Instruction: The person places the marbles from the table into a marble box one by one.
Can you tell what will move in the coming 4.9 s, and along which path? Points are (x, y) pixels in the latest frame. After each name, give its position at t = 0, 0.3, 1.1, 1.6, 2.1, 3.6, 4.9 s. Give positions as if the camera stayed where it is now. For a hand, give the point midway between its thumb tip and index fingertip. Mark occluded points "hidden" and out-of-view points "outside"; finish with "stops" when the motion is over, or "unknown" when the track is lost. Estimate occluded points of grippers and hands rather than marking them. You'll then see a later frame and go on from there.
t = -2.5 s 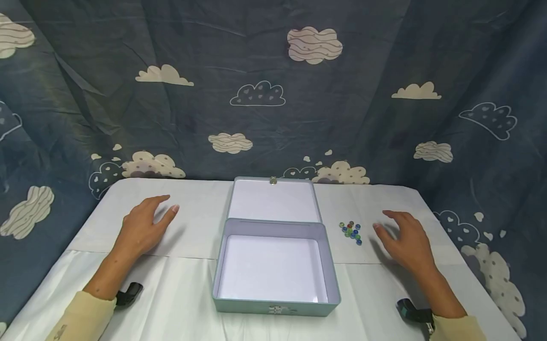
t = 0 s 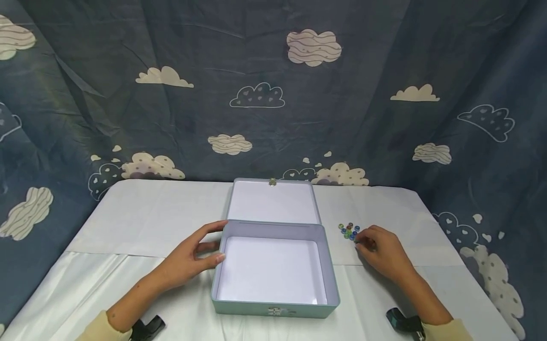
dark blue marble: (357, 243) (356, 244) (343, 242) (329, 250) (327, 253) (235, 261) (235, 261)
right hand: (363, 242) (362, 244) (351, 241) (338, 252) (336, 254) (366, 238) (354, 240)

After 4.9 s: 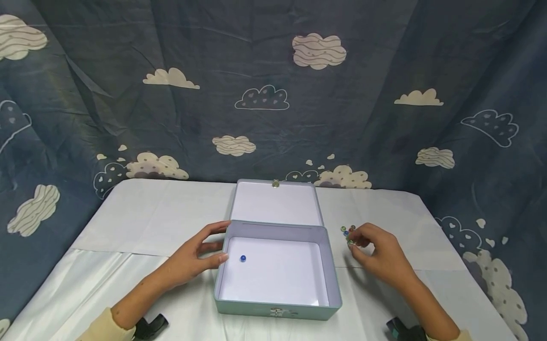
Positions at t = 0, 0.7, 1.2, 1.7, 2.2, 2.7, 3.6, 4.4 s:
green marble: (350, 243) (334, 255) (329, 253) (239, 259) stops
right hand: (357, 242) (341, 254) (339, 254) (340, 254) (352, 242) (363, 236) (361, 242) (357, 247)

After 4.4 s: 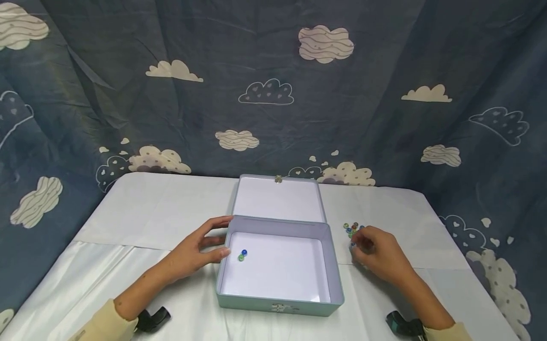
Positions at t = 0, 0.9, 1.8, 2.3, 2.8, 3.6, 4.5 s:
light blue marble: (353, 242) (335, 242) (268, 252) stops
dark blue marble: hidden hidden hidden hidden hidden (360, 237) (349, 234)
right hand: (360, 245) (344, 242) (342, 243) (350, 238) (361, 233) (368, 239) (359, 234)

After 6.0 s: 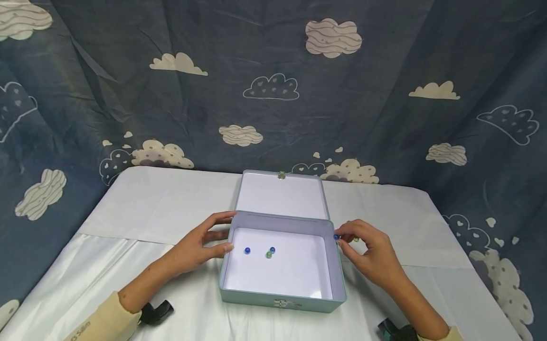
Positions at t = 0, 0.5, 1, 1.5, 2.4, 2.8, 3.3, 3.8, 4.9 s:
dark blue marble: (337, 237) (276, 249) stops
yellow-green marble: hidden hidden hidden hidden (355, 238) (355, 236) (345, 236) (340, 239) (286, 248)
right hand: (344, 237) (344, 236) (350, 233) (362, 232) (365, 240) (363, 236) (352, 235) (346, 237) (342, 238)

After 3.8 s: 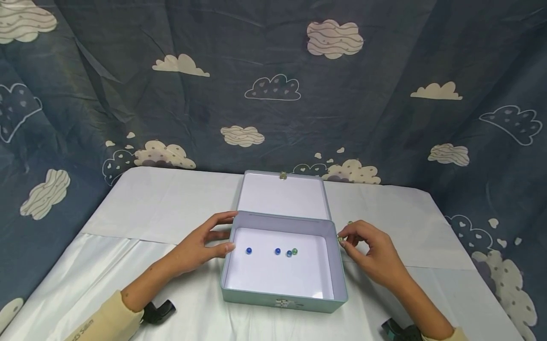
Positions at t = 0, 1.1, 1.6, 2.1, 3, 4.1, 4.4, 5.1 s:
yellow-green marble: (341, 240) (285, 247) stops
green marble: (350, 238) (350, 238) (350, 238) (350, 238) (353, 243) (346, 237) (340, 240) (338, 239)
right hand: (347, 238) (344, 238) (351, 234) (360, 232) (358, 244) (351, 236) (346, 239) (344, 239)

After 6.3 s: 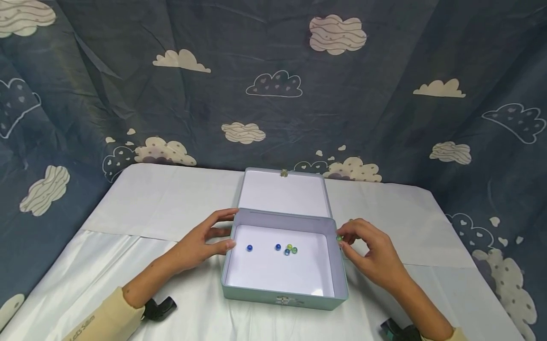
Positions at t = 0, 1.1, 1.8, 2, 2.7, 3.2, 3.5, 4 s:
green marble: (339, 239) (292, 244) stops
pale blue marble: hidden hidden hidden hidden (368, 224) (368, 232) (367, 232) (358, 231)
right hand: (345, 238) (347, 235) (363, 227) (365, 226) (374, 227) (375, 232) (375, 233) (365, 231)

